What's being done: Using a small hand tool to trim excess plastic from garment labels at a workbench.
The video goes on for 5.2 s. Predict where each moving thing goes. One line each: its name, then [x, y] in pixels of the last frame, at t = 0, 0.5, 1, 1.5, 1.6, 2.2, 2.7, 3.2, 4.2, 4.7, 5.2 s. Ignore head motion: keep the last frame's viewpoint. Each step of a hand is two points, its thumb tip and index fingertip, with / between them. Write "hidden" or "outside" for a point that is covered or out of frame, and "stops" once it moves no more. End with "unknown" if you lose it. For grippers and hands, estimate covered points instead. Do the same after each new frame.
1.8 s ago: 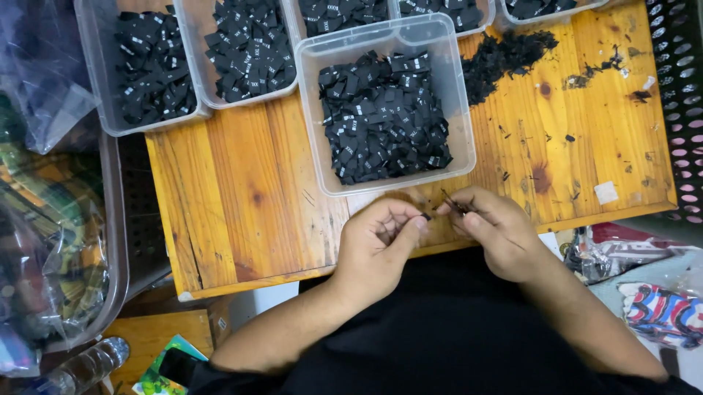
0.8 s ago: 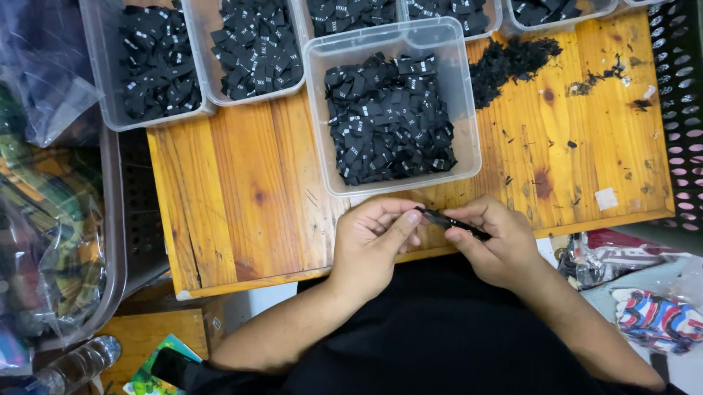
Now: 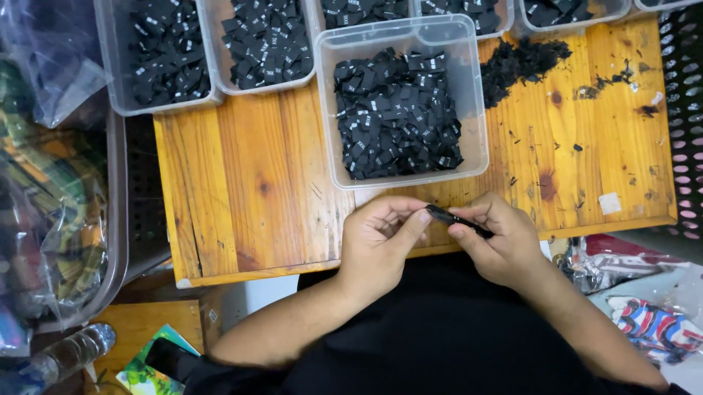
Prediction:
black and white thread snips: [458, 221] [459, 221] [460, 223] [460, 223] [461, 223] [459, 223] [458, 222] [457, 224] [461, 204] [468, 204] [468, 203]
small black garment label: [429, 208] [432, 210] [434, 211] [432, 212] [433, 212] [430, 212] [429, 213] [429, 214] [422, 208] [417, 213] [416, 213]
left hand: [426, 215]/[428, 205] [429, 218]/[432, 208] [431, 217]/[432, 209] [430, 217]/[432, 211] [433, 218]/[435, 212] [427, 217]/[430, 209] [427, 217]/[429, 211] [425, 218]/[427, 211] [420, 221]/[427, 194] [406, 224]/[426, 193] [414, 221]/[431, 200]
right hand: [458, 226]/[460, 213] [458, 224]/[460, 210] [457, 225]/[459, 212] [458, 223]/[461, 213] [460, 222]/[461, 213] [456, 225]/[458, 213] [453, 224]/[454, 215] [456, 225]/[454, 215] [475, 213]/[468, 199] [478, 209]/[471, 193] [479, 209]/[469, 195]

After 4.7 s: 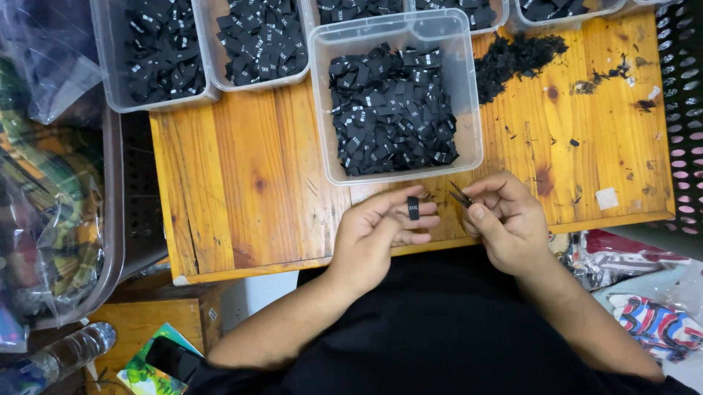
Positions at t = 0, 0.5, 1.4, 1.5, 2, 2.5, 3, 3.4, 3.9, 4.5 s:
black and white thread snips: [465, 199] [465, 198] [466, 199] [465, 200] [462, 200] [462, 202] [465, 204] [465, 204] [464, 204] [473, 211]
small black garment label: hidden hidden hidden hidden hidden hidden hidden hidden [411, 110] [425, 224]
left hand: [402, 219]/[422, 187] [410, 216]/[427, 195] outside [360, 1]/outside [392, 128]/[399, 127] [396, 125]/[397, 125] [404, 114]/[407, 112] [408, 95]/[411, 95] [411, 116]/[415, 107] [428, 235]/[445, 173]
right hand: [475, 204]/[467, 188] [475, 204]/[466, 190] [474, 211]/[466, 198] [470, 212]/[464, 200] [473, 205]/[465, 189] [472, 206]/[464, 190] [469, 208]/[462, 193] [470, 208]/[460, 192] [472, 208]/[462, 191] [457, 223]/[460, 195]

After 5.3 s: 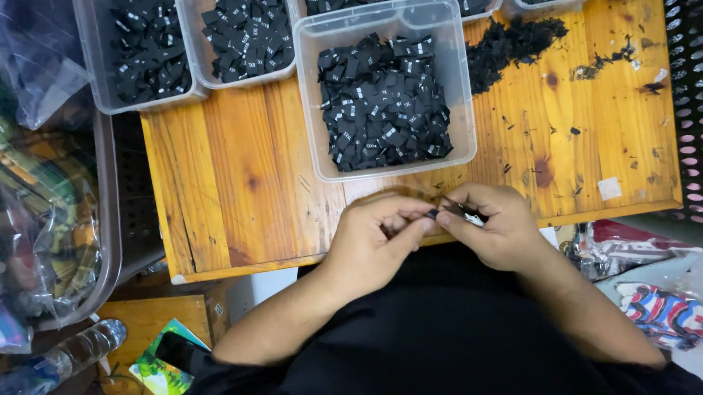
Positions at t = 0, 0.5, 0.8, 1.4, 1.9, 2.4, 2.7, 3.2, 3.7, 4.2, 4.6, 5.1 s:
black and white thread snips: [464, 212] [453, 208] [452, 209] [449, 211] [449, 212] [449, 212] [450, 212] [453, 209] [448, 212] [455, 208] [452, 213] [450, 213]
small black garment label: [433, 214] [417, 206] [411, 201] stops
left hand: [430, 224]/[435, 212] [414, 212]/[420, 202] [407, 205]/[414, 200] stops
right hand: [440, 213]/[440, 214] [453, 211]/[445, 192] [443, 213]/[442, 195] [444, 215]/[441, 200] [444, 212]/[441, 200] [443, 213]/[442, 202] [444, 210]/[442, 202] [445, 217]/[447, 194] [444, 222]/[442, 198] [456, 213]/[451, 196] [449, 213]/[448, 203] [445, 213]/[444, 200]

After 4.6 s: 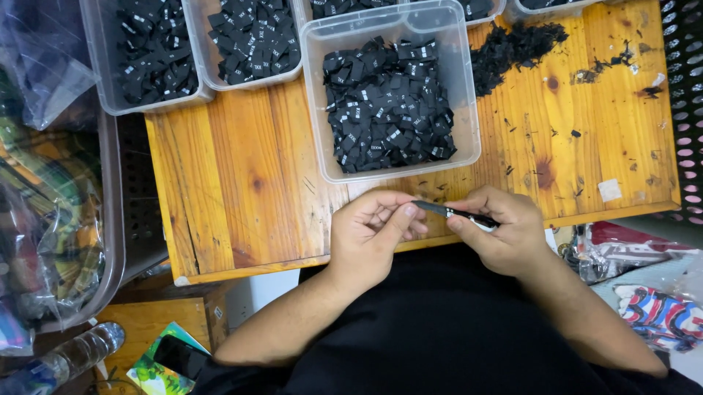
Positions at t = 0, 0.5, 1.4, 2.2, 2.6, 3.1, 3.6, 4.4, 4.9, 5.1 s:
black and white thread snips: [456, 214] [454, 214] [454, 213] [453, 214] [452, 215] [451, 216] [471, 198] [458, 205] [450, 213] [451, 213]
right hand: [453, 214]/[451, 203] [448, 214]/[448, 201] [448, 215]/[449, 203] [445, 219]/[449, 206] [446, 219]/[447, 205] [444, 222]/[447, 209] [468, 203]/[466, 185] [460, 210]/[457, 191] [450, 219]/[447, 207] [450, 218]/[446, 206]

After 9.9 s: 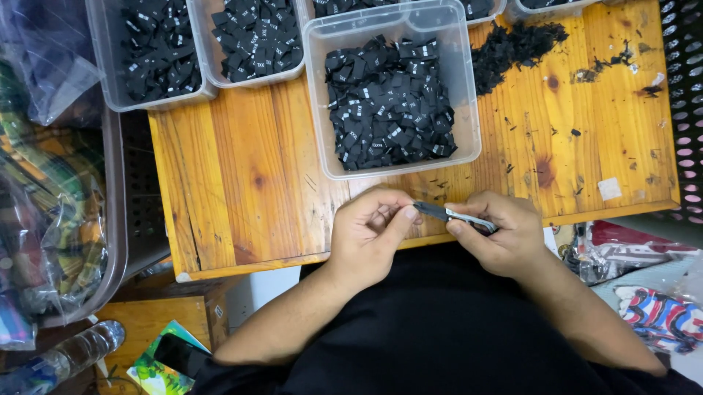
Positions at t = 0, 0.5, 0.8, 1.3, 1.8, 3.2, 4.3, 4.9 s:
black and white thread snips: [455, 215] [454, 216] [461, 207] [467, 202] [468, 197] [461, 204] stops
left hand: [412, 209]/[416, 204] [413, 210]/[417, 206] [413, 207]/[416, 202] [415, 207]/[420, 197] [412, 204]/[427, 189] [414, 211]/[411, 201] [421, 207]/[414, 194] [421, 207]/[413, 190]
right hand: [449, 218]/[450, 206] [449, 216]/[450, 207] [462, 208]/[459, 198] [472, 204]/[466, 190] [472, 201]/[466, 189] [460, 211]/[459, 188] [453, 214]/[457, 193] [452, 211]/[457, 194]

